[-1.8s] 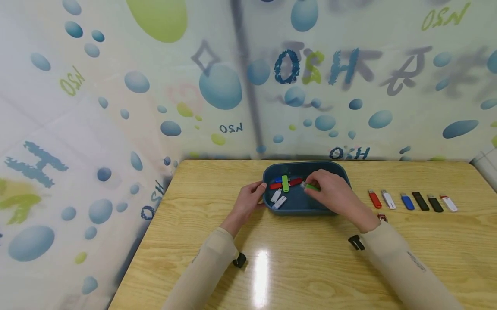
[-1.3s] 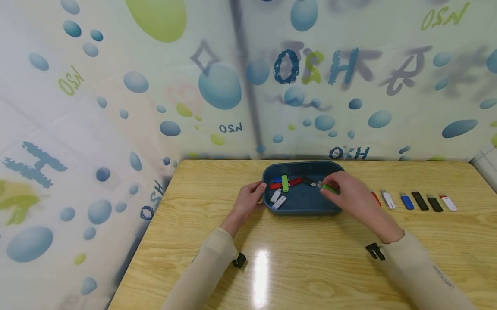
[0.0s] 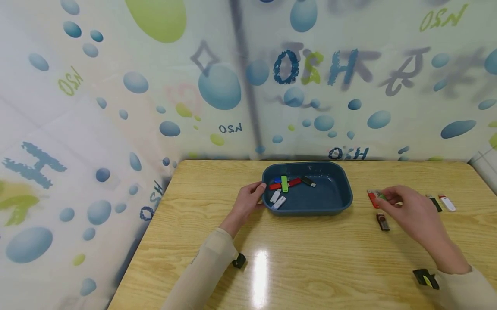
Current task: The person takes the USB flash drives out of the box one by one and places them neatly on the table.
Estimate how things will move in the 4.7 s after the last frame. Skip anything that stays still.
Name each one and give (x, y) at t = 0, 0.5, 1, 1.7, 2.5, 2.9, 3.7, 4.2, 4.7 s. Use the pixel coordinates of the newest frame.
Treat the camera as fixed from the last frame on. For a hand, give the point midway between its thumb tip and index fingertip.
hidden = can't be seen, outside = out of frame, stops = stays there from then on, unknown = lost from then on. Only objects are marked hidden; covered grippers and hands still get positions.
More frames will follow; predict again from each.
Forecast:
green USB flash drive: (381, 195) (403, 203) (405, 211) (400, 219) (398, 226) stops
right hand: (375, 198) (395, 206) (398, 211) (395, 224) (395, 225) (395, 224) (345, 191) (295, 195) (276, 201)

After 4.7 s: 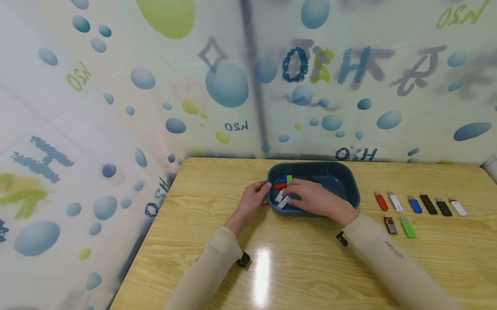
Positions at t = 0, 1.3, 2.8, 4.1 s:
white and lavender USB flash drive: (284, 202) (283, 205) (312, 197) (372, 195)
right hand: (282, 201) (277, 208) (306, 200) (365, 198)

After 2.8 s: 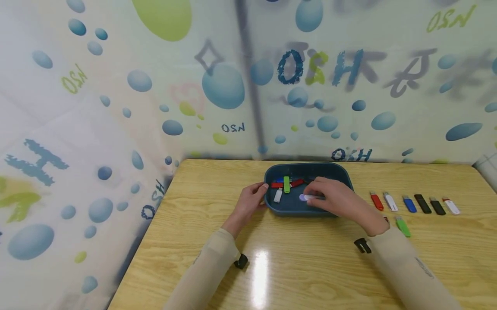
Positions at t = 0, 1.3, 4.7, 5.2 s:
white and lavender USB flash drive: (308, 197) (367, 195) hidden (421, 227)
right hand: (303, 200) (361, 197) unknown

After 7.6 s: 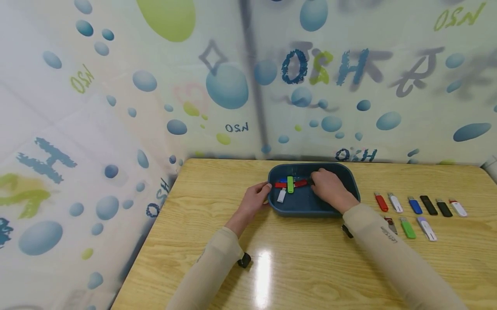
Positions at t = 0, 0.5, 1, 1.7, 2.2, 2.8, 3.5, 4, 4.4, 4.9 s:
black USB flash drive: (311, 182) (315, 186) (314, 186) (320, 182) (331, 180) (347, 179) (365, 186) (384, 190) (410, 194) (430, 204)
right hand: (309, 185) (313, 188) (312, 191) (318, 188) (324, 184) (339, 184) (357, 189) (376, 194) (402, 197) (426, 207)

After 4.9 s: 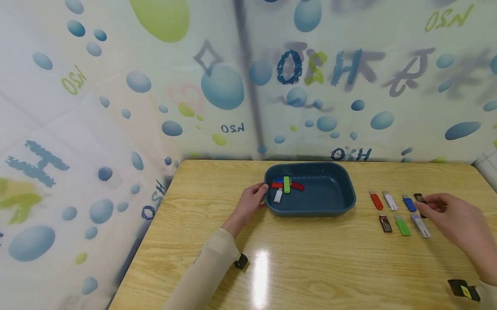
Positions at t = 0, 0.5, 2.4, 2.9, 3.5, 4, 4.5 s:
black USB flash drive: (424, 201) (438, 209) hidden hidden (436, 227) stops
right hand: (420, 205) (437, 210) unknown

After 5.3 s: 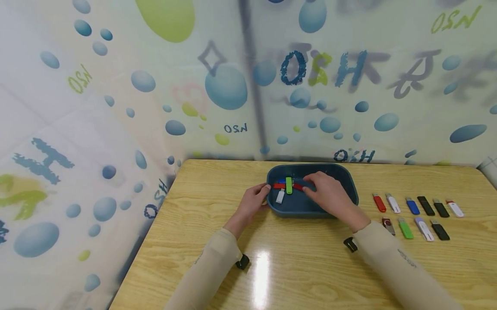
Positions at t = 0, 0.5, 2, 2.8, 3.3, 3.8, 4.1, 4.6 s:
dark red USB flash drive: (299, 187) (297, 186) (300, 185) (317, 184) (332, 184) (353, 184) (369, 185) (394, 190)
right hand: (300, 186) (293, 184) (297, 189) (312, 188) (325, 188) (344, 187) (360, 187) (387, 193)

